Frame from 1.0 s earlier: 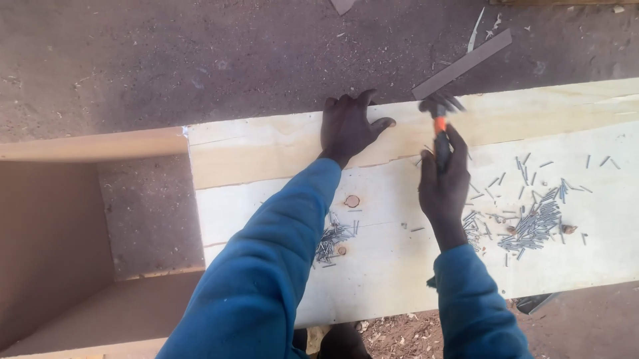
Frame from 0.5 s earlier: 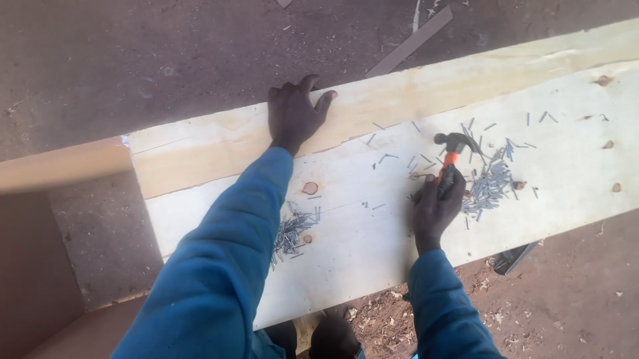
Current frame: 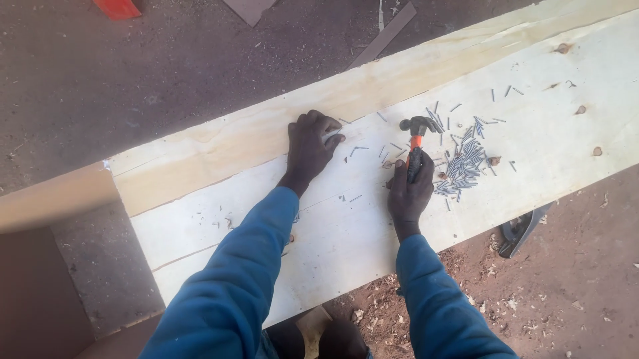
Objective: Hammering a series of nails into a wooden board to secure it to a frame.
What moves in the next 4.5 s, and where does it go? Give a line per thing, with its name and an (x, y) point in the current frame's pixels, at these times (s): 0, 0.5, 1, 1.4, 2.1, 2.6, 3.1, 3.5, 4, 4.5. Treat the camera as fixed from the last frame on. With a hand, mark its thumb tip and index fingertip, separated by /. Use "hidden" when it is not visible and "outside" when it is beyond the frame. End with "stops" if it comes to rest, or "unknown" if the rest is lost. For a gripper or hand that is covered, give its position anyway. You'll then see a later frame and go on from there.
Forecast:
claw hammer with orange and black handle: (415, 143) (415, 144) (414, 141) (413, 140) (421, 143) (375, 75) (368, 69) (382, 53) (350, 80) (368, 66)
small steel nail: (332, 133) (307, 101) (340, 71) (341, 69) (340, 79) (340, 77) (340, 79) (341, 74) hidden hidden
left hand: (340, 136)/(337, 132) (314, 103)/(317, 98) (337, 71)/(345, 68) (337, 67)/(346, 69) (335, 79)/(338, 79) (335, 76)/(338, 76) (334, 79)/(337, 80) (340, 81)/(336, 74) (351, 89)/(334, 72) (351, 87)/(332, 69)
right hand: (402, 160)/(413, 151) (402, 161)/(413, 151) (401, 159)/(411, 150) (401, 160)/(411, 151) (407, 163)/(419, 151) (371, 110)/(383, 75) (363, 103)/(374, 68) (367, 97)/(383, 61) (356, 106)/(364, 80) (356, 99)/(369, 78)

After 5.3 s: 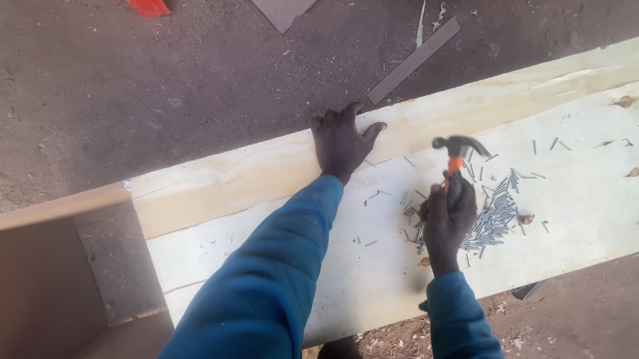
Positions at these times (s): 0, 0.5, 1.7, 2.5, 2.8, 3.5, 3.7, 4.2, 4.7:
claw hammer with orange and black handle: (454, 166) (453, 208) (448, 211) (447, 212) (452, 193) (484, 112) (450, 117) (463, 111) (435, 113)
small steel nail: hidden hidden (399, 96) (406, 106) (408, 108) (408, 107) (412, 104) (407, 103) hidden
left hand: (378, 125)/(360, 104) (377, 118)/(367, 101) (393, 96)/(403, 93) (401, 105)/(406, 106) (403, 106)/(408, 106) (404, 105)/(408, 106) (403, 105)/(407, 106) (398, 108)/(406, 93) (392, 112)/(400, 96)
right hand: (439, 189)/(445, 176) (437, 224)/(445, 216) (433, 226)/(441, 217) (434, 229)/(441, 219) (438, 214)/(450, 199) (459, 142)/(497, 109) (438, 145)/(453, 114) (441, 144)/(467, 125) (429, 147)/(438, 116)

